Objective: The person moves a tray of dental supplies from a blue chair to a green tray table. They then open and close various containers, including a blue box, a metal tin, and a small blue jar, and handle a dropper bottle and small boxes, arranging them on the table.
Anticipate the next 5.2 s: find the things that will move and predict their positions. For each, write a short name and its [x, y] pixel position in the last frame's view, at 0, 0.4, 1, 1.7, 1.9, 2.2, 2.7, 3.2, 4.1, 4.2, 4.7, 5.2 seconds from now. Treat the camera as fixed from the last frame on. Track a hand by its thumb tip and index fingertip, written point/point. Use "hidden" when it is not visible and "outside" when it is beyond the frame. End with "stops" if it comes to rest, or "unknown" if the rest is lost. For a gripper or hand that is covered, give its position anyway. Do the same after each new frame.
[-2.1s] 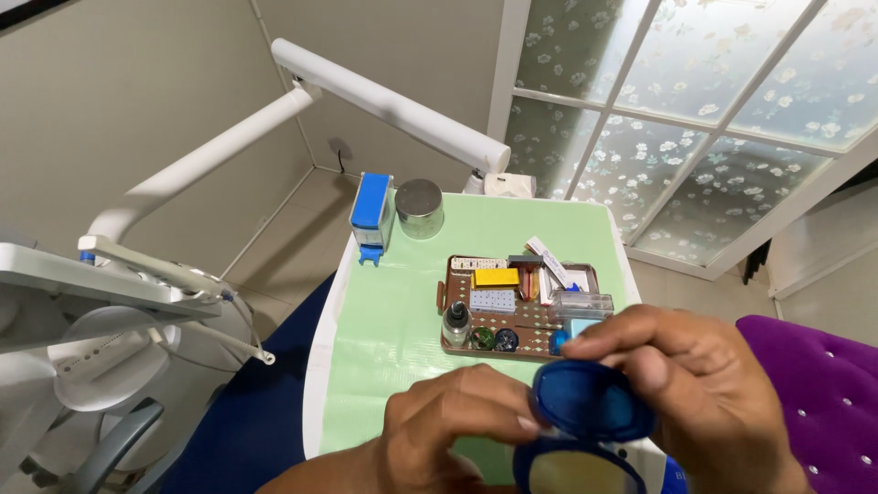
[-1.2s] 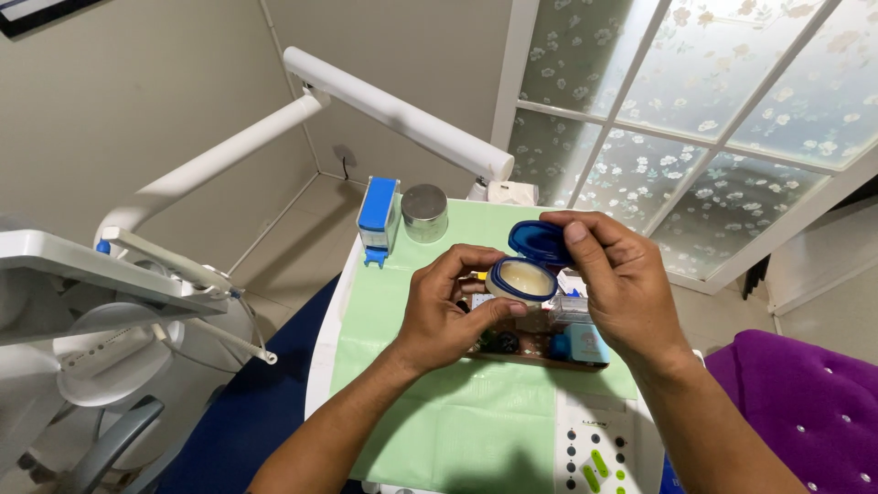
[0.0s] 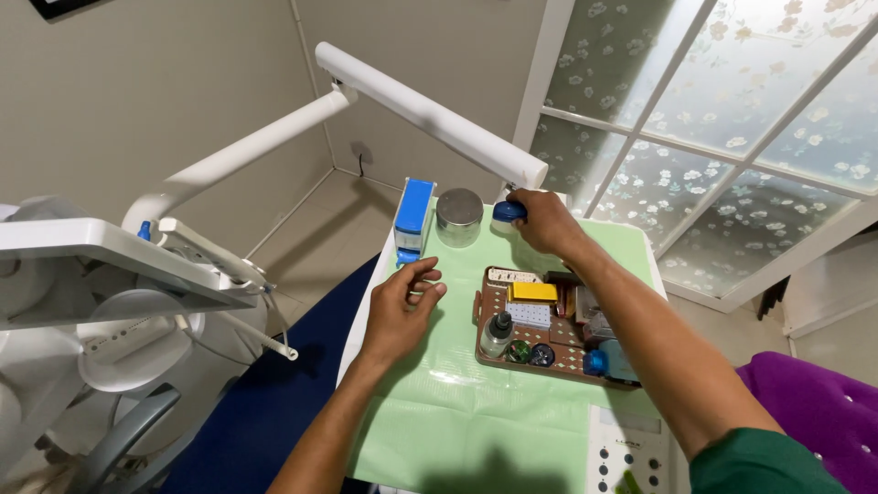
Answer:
clear spray bottle with black top: [497, 336] [497, 336] [497, 336] [512, 309] [523, 307] [520, 311] [515, 340] [506, 335] [542, 280] [567, 240] [547, 212] [541, 215]
left hand: [441, 287]/[436, 261] [425, 304]/[422, 279] [479, 381]/[477, 325] [533, 341]/[506, 289] [542, 343]/[514, 287] [521, 335]/[505, 292] [394, 251]/[459, 222] [398, 259]/[455, 232] [395, 290]/[423, 282] [351, 308]/[379, 342] [290, 372]/[307, 354] [270, 344]/[341, 367]
right hand: [514, 220]/[511, 201] [509, 221]/[504, 200] [532, 247]/[522, 235] [528, 309]/[524, 272] [542, 301]/[538, 250] [519, 320]/[539, 249] [499, 353]/[502, 306] [488, 339]/[492, 295] [541, 268]/[570, 203] [563, 227]/[604, 165] [539, 217]/[552, 187] [537, 221]/[553, 172]

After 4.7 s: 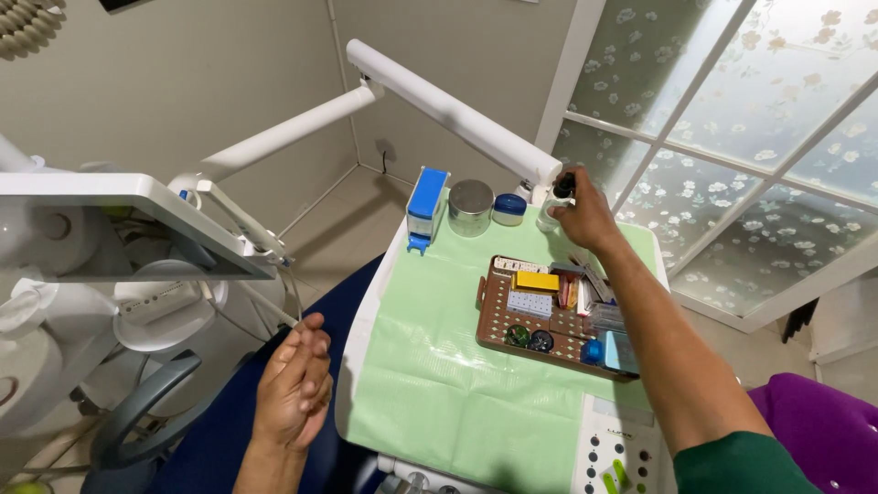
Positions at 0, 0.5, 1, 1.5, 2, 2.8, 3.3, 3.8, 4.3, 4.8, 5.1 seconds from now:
small grey box with orange lid: [565, 269] [565, 269] [565, 269] [565, 269] [565, 269] [559, 265] [557, 264] [557, 247] [540, 277] [544, 283] [544, 283]
left hand: [303, 333]/[319, 318] [286, 304]/[350, 331] [494, 304]/[500, 234] [510, 327]/[496, 246] [515, 262]/[530, 247] [518, 199]/[498, 209] [494, 320]/[493, 309] [484, 297]/[492, 291] [522, 280]/[528, 246] [530, 312]/[531, 248] [530, 310]/[529, 248]
right hand: [548, 209]/[563, 180] [546, 213]/[564, 167] [501, 269]/[483, 210] [525, 230]/[495, 179] [489, 326]/[477, 255] [546, 254]/[538, 225] [560, 273]/[558, 259] [576, 247]/[569, 234] [559, 301]/[560, 262] [552, 315]/[568, 263] [553, 314]/[568, 263]

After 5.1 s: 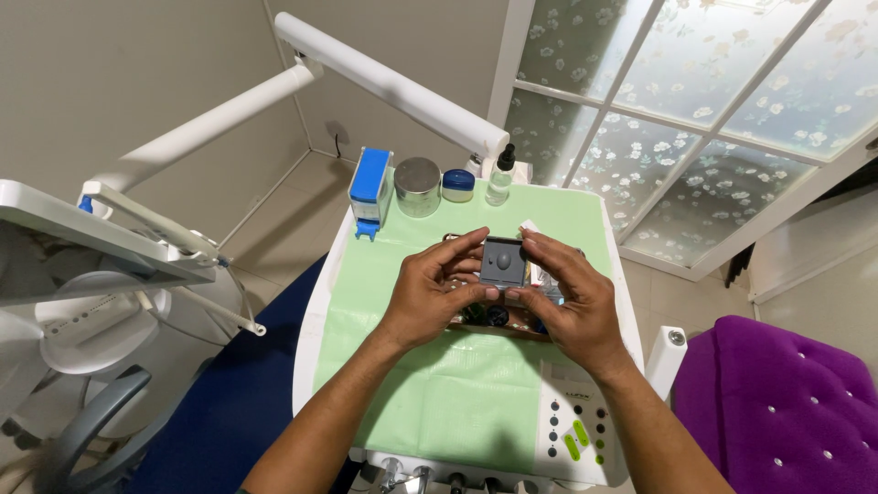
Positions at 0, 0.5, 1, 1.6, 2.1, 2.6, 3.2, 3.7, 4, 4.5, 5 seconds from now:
small grey box with orange lid: [503, 262] [504, 261] [502, 259] [494, 251] [462, 266] [473, 210] [488, 207] [459, 211] [458, 214] [470, 214] [462, 213]
left hand: [491, 292]/[485, 228] [493, 296]/[489, 226] [492, 284]/[496, 244] [462, 254]/[495, 258] [440, 274]/[473, 282] [390, 264]/[407, 249] [391, 253]/[407, 239] [453, 222]/[453, 203] [450, 217]/[453, 202] [441, 216]/[435, 195] [427, 210]/[432, 178]
right hand: [514, 293]/[524, 240] [519, 293]/[527, 237] [522, 285]/[526, 243] [504, 286]/[516, 233] [480, 303]/[486, 264] [484, 207]/[480, 185] [492, 226]/[497, 208] [477, 218]/[462, 202] [480, 237]/[464, 199] [481, 231]/[485, 204] [474, 233]/[481, 210]

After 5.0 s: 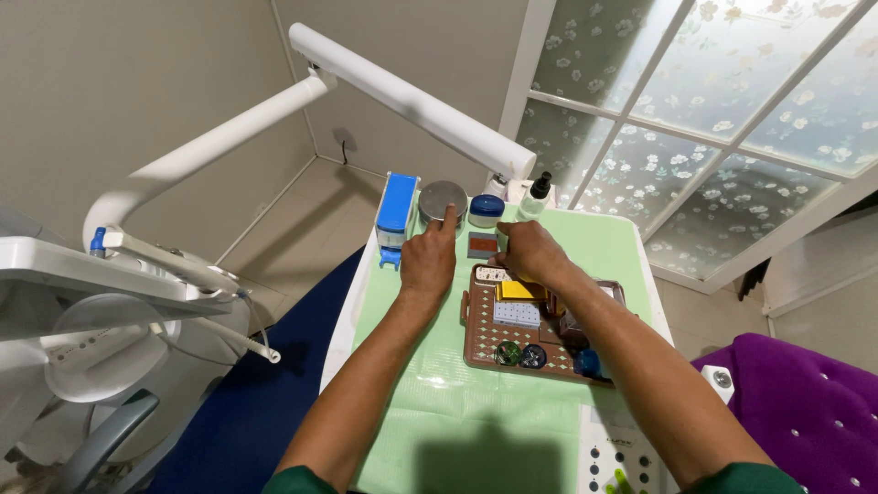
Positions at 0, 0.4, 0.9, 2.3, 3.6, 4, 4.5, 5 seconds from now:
clear spray bottle with black top: [534, 199] [527, 202] [523, 205] stops
yellow dental bur holder: [520, 290] [520, 290] [520, 290] [520, 290] [504, 290] [508, 269] [516, 265] [499, 258]
left hand: [442, 237]/[448, 204] [431, 244]/[438, 206] [419, 279]/[416, 270] [403, 244]/[378, 213] [482, 304]/[476, 272] [492, 283]/[489, 254] [495, 275]/[493, 250] [475, 262]/[487, 246]
right hand: [490, 262]/[498, 237] [523, 220]/[551, 187] [515, 215]/[529, 195] [437, 233]/[446, 186] [525, 300]/[523, 282] [538, 279]/[532, 258] [562, 263]/[544, 255] [539, 299]/[528, 264]

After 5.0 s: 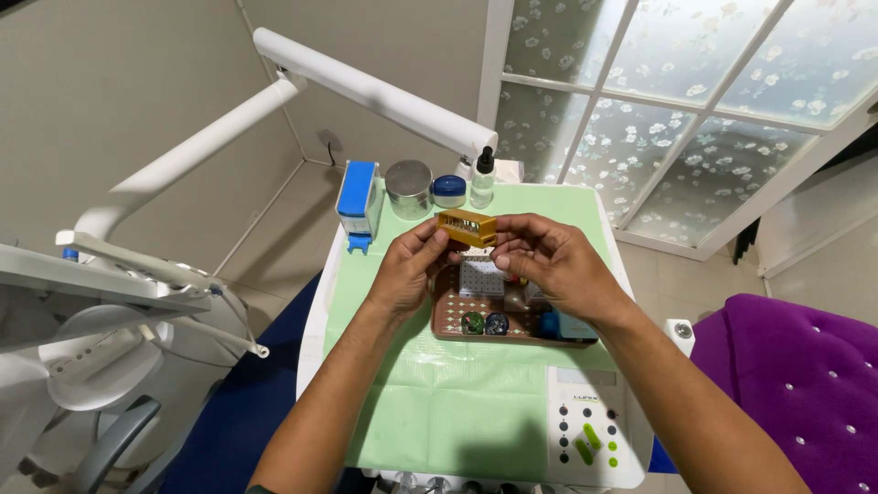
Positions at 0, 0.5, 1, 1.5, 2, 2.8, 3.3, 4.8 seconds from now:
yellow dental bur holder: [466, 228] [467, 228] [470, 232] [474, 241] [479, 244] [476, 240] [477, 244] [479, 249]
left hand: [443, 234]/[456, 219] [443, 228]/[457, 210] [478, 246]/[454, 202] [482, 256]/[459, 207] [489, 264]/[456, 209] [491, 257]/[454, 210] [491, 264]/[453, 212] [494, 269]/[457, 215]
right hand: [501, 260]/[489, 228] [502, 240]/[490, 235] [491, 247]/[501, 237] [509, 229]/[500, 245] [519, 221]/[495, 231] [514, 259]/[503, 239] [514, 261]/[504, 231] [519, 269]/[497, 246]

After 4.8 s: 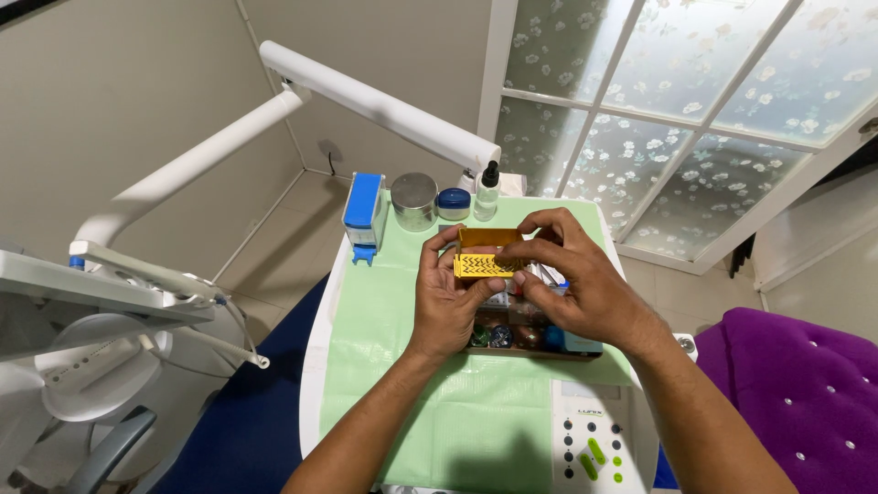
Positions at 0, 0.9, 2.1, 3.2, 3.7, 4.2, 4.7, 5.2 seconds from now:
yellow dental bur holder: [486, 261] [489, 263] [416, 260] [408, 241] stops
white perforated dental file holder: hidden hidden hidden hidden [474, 263] [467, 264] [486, 278] [504, 273]
left hand: [500, 281]/[463, 227] [499, 282]/[467, 227] [432, 274]/[411, 235] [362, 283]/[350, 266] [372, 283]/[363, 267] [419, 278]/[412, 260] [487, 298]/[477, 253] [493, 286]/[491, 249]
right hand: [526, 281]/[505, 258] [528, 255]/[514, 242] [451, 268]/[447, 251] [433, 243]/[432, 238] [494, 268]/[492, 247] [488, 269]/[486, 254] [515, 290]/[505, 264] [540, 295]/[530, 260]

